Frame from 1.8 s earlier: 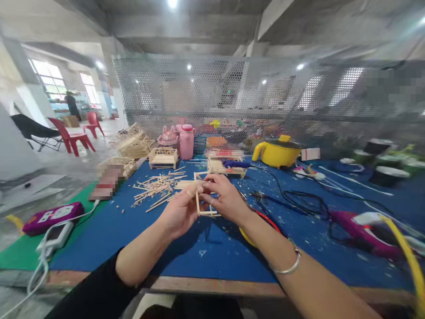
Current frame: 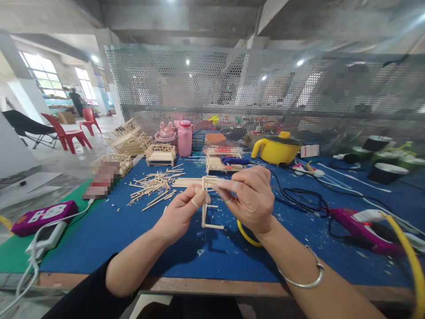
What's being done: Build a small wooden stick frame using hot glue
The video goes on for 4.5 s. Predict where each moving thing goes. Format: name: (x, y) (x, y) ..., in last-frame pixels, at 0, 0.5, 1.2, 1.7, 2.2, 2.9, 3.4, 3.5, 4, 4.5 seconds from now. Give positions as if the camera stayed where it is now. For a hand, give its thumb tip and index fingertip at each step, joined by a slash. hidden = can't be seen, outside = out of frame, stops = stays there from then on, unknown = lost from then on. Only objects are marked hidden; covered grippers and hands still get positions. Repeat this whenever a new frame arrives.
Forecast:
small wooden stick frame: (210, 202) (211, 203) (210, 185) (211, 175) (211, 190) (207, 185) (200, 173) (199, 176) (196, 181) (197, 180)
left hand: (204, 191)/(209, 204) (205, 192)/(210, 205) (210, 183)/(213, 195) (201, 180)/(204, 187) (203, 187)/(202, 187) (197, 186)/(206, 185) (204, 200)/(205, 184) (208, 201)/(206, 182) (211, 201)/(212, 194) (209, 198)/(213, 191)
right hand: (216, 185)/(217, 186) (218, 186)/(222, 188) (220, 185)/(220, 187) (232, 175)/(225, 172) (221, 183)/(210, 176) (217, 194)/(209, 190) (220, 177)/(215, 180) (217, 181)/(213, 182) (214, 185)/(209, 187) (214, 185)/(209, 186)

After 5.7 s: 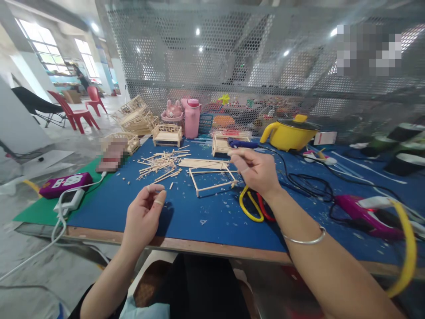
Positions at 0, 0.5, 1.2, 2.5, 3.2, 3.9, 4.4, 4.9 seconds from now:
short wooden stick: hidden hidden hidden hidden hidden hidden (152, 150) (208, 211)
left hand: (166, 192)/(164, 189) (154, 171)/(152, 175) (173, 170)/(171, 166) (154, 159)/(152, 154) (155, 156)/(152, 153) (159, 154)/(155, 157) (157, 149)/(159, 160) (201, 207)/(201, 200)
right hand: (231, 158)/(226, 156) (247, 145)/(241, 149) (241, 149)/(236, 151) (235, 152)/(232, 154) (235, 153)/(231, 154) (238, 151)/(234, 152) (250, 194)/(254, 188) (219, 206)/(214, 209)

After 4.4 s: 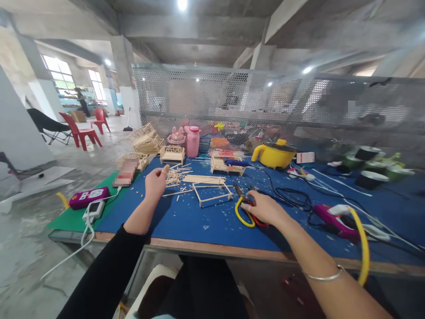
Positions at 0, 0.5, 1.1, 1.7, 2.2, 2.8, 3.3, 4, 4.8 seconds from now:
small wooden stick frame: (212, 192) (212, 192) (212, 192) (212, 192) (212, 192) (212, 192) (212, 192) (212, 192) (219, 181)
short wooden stick: (164, 168) (210, 216) (214, 215) (215, 222) (213, 222) (214, 223) (216, 222) (216, 205) (215, 194)
scissors with yellow and red handles: (246, 210) (246, 210) (246, 210) (246, 209) (245, 197) (240, 194) (243, 193) stops
left hand: (168, 168)/(169, 177) (205, 212)/(204, 208) (215, 219)/(216, 229) (216, 224)/(215, 237) (215, 224)/(216, 236) (215, 224)/(216, 236) (218, 224)/(214, 240) (221, 204)/(218, 203) (204, 180)/(209, 180)
right hand: (242, 204)/(246, 199) (218, 210)/(214, 215) (263, 195)/(262, 199) (242, 209)/(243, 207) (248, 198)/(248, 194) (241, 195)/(243, 191) (216, 226)/(212, 224) (220, 210)/(217, 212) (217, 203)/(216, 199)

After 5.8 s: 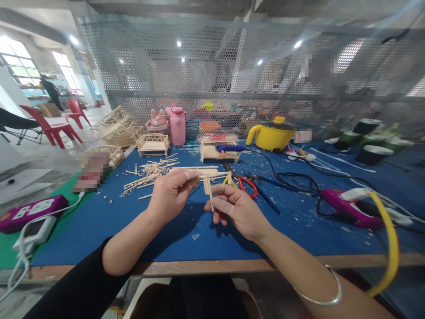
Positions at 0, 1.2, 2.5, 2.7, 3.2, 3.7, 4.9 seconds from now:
small wooden stick frame: (211, 179) (211, 181) (186, 182) stops
short wooden stick: (211, 195) (212, 197) (212, 218) (218, 214) (215, 212) (272, 253) (220, 208)
blue-handled pliers: (264, 190) (264, 190) (264, 190) (264, 190) (271, 174) (285, 215) (239, 219)
left hand: (195, 180)/(203, 176) (195, 180)/(203, 176) (211, 220)/(214, 231) (211, 219)/(213, 232) (210, 219)/(213, 231) (277, 264)/(269, 270) (226, 213)/(222, 223)
right hand: (210, 200)/(208, 193) (209, 198)/(211, 199) (219, 220)/(216, 219) (229, 210)/(223, 198) (280, 182)/(278, 185) (292, 266)/(279, 234) (289, 264)/(238, 215)

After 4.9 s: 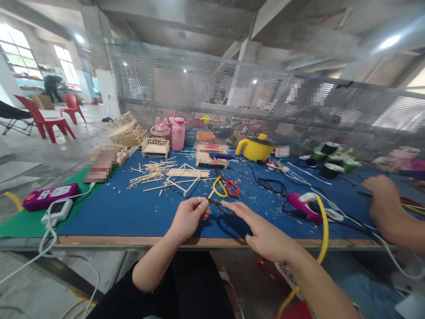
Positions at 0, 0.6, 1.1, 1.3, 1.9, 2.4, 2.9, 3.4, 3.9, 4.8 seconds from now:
short wooden stick: (210, 197) (212, 199) (212, 200) (212, 200) (212, 200) (203, 203) (213, 206) (211, 206) (206, 206) (198, 202)
scissors with yellow and red handles: (225, 186) (225, 186) (225, 186) (225, 186) (225, 186) (225, 186) (221, 182) (236, 183) (236, 183) (229, 186)
blue-handled pliers: (222, 206) (228, 216) (229, 215) (228, 215) (226, 217) (233, 192) (212, 183) (219, 193) stops
left hand: (214, 199)/(210, 209) (215, 204)/(212, 214) (218, 211)/(215, 213) (215, 209)/(214, 217) (215, 202)/(207, 220) (206, 202)/(207, 218) (216, 206)/(218, 217) (216, 208)/(216, 220) (212, 210)/(210, 198) (198, 195)/(196, 206)
right hand: (254, 237)/(222, 204) (236, 228)/(222, 208) (244, 231)/(224, 207) (245, 232)/(225, 206) (240, 227)/(225, 203) (230, 198)/(233, 190) (210, 186)/(219, 178) (215, 193)/(212, 193) (208, 199)/(211, 208) (232, 185)/(234, 190)

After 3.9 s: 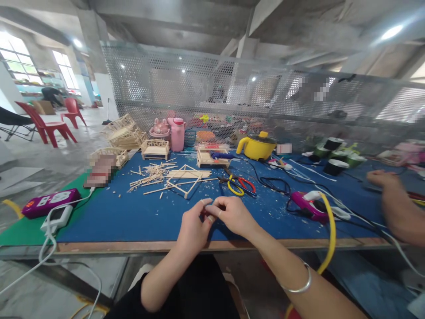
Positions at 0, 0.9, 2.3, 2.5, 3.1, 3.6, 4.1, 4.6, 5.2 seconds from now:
short wooden stick: (207, 208) (199, 205) (198, 199) (200, 201) (202, 201) (199, 204) (206, 208) stops
scissors with yellow and red handles: (238, 184) (231, 186) hidden (226, 242) (227, 241) (225, 229) (235, 224) (240, 226) (223, 214)
left hand: (214, 213)/(212, 200) (199, 198)/(197, 209) (197, 201)/(196, 197) (200, 203)/(199, 199) (201, 206)/(202, 203) (201, 204)/(193, 206) (209, 210)/(200, 211) (213, 209)/(208, 202) (211, 211)/(214, 206)
right hand: (210, 202)/(213, 211) (234, 185)/(236, 191) unknown

